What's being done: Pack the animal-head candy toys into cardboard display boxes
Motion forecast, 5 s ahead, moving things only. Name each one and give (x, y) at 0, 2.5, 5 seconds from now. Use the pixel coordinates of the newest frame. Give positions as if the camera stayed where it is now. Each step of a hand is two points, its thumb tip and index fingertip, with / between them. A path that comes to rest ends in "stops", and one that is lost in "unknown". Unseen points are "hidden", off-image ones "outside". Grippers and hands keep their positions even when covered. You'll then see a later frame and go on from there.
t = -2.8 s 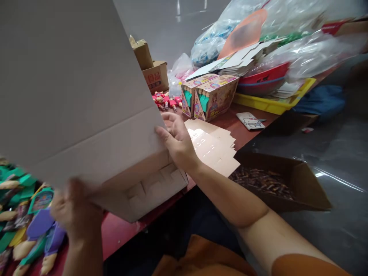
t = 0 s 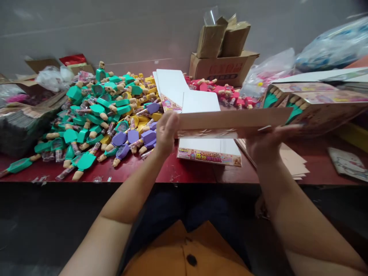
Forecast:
white cardboard display box: (204, 140) (208, 146) (202, 132)
brown cardboard insert: (230, 123) (197, 170) (211, 159)
green animal-head candy toy: (86, 161) (86, 161) (247, 150)
left hand: (175, 116)/(176, 127) (171, 188)/(173, 188) (205, 168)/(206, 164)
right hand: (275, 123)/(233, 121) (208, 169)/(207, 173) (291, 153)/(283, 144)

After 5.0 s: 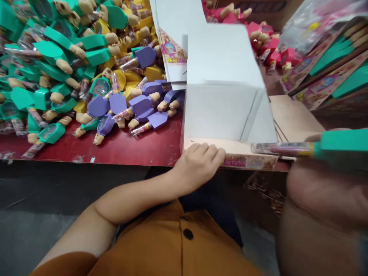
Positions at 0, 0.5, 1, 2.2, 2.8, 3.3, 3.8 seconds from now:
white cardboard display box: (221, 100) (261, 109) (259, 107) (217, 119) (217, 119) (253, 95) (254, 97)
brown cardboard insert: (236, 147) (199, 158) stops
green animal-head candy toy: (342, 147) (223, 138) (209, 135) (195, 131) stops
green animal-head candy toy: (51, 133) (51, 133) (51, 133) (60, 135) (83, 147) (238, 149) (203, 142)
left hand: (218, 154)/(219, 149) (207, 177)/(211, 172) (207, 175)/(210, 171) (66, 139)/(55, 132) (94, 162)/(84, 163) (194, 181)/(194, 174) (191, 180)/(191, 179)
right hand: outside (219, 149)/(227, 124) (205, 142)/(207, 135) unknown

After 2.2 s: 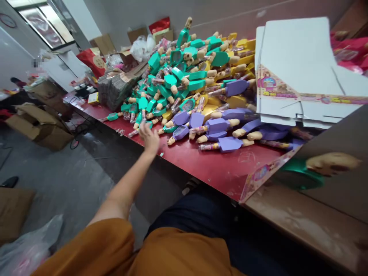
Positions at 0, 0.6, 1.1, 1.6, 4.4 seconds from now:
white cardboard display box: (333, 172) (333, 172) outside outside outside
green animal-head candy toy: (146, 126) (161, 142) outside (309, 195) hidden
left hand: (155, 131)/(152, 125) (167, 155)/(162, 152) (267, 231)/(268, 222) (260, 227)/(257, 226) unknown

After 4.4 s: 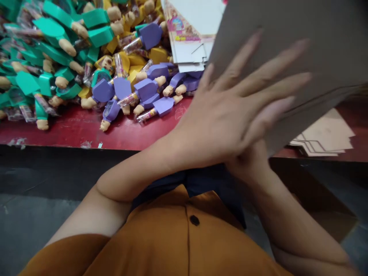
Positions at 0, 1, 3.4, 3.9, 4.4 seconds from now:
white cardboard display box: (276, 81) outside hidden hidden (151, 41)
red animal-head candy toy: hidden hidden (289, 50) (289, 50) (314, 32)
right hand: (210, 145)/(206, 131) (234, 123)/(270, 86) unknown

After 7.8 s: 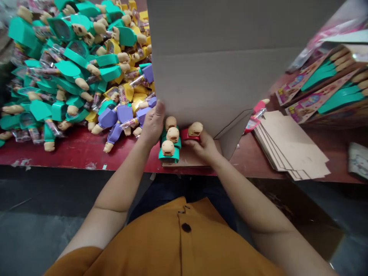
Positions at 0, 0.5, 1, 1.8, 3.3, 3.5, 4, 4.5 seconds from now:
red animal-head candy toy: (191, 136) (172, 128) stops
red animal-head candy toy: (252, 123) (248, 122) (280, 116) (208, 137) (173, 139) stops
purple animal-head candy toy: (230, 116) (230, 116) (230, 116) hidden hidden (212, 177) (203, 159) (192, 155)
right hand: (182, 138)/(183, 133) (256, 127)/(253, 119) (283, 126)/(276, 118) (201, 149)/(206, 136) unknown

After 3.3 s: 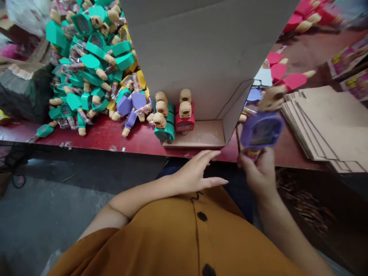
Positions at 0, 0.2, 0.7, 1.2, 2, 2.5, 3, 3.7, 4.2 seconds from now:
purple animal-head candy toy: hidden (226, 160) (217, 138) (206, 136) (190, 133) stops
yellow animal-head candy toy: hidden hidden hidden hidden hidden hidden hidden (219, 109) (211, 100)
left hand: (229, 182)/(227, 159) (227, 171)/(224, 159) (172, 153)/(176, 149) (191, 125)/(198, 133) (143, 94)/(152, 90) (151, 73)/(148, 72) unknown

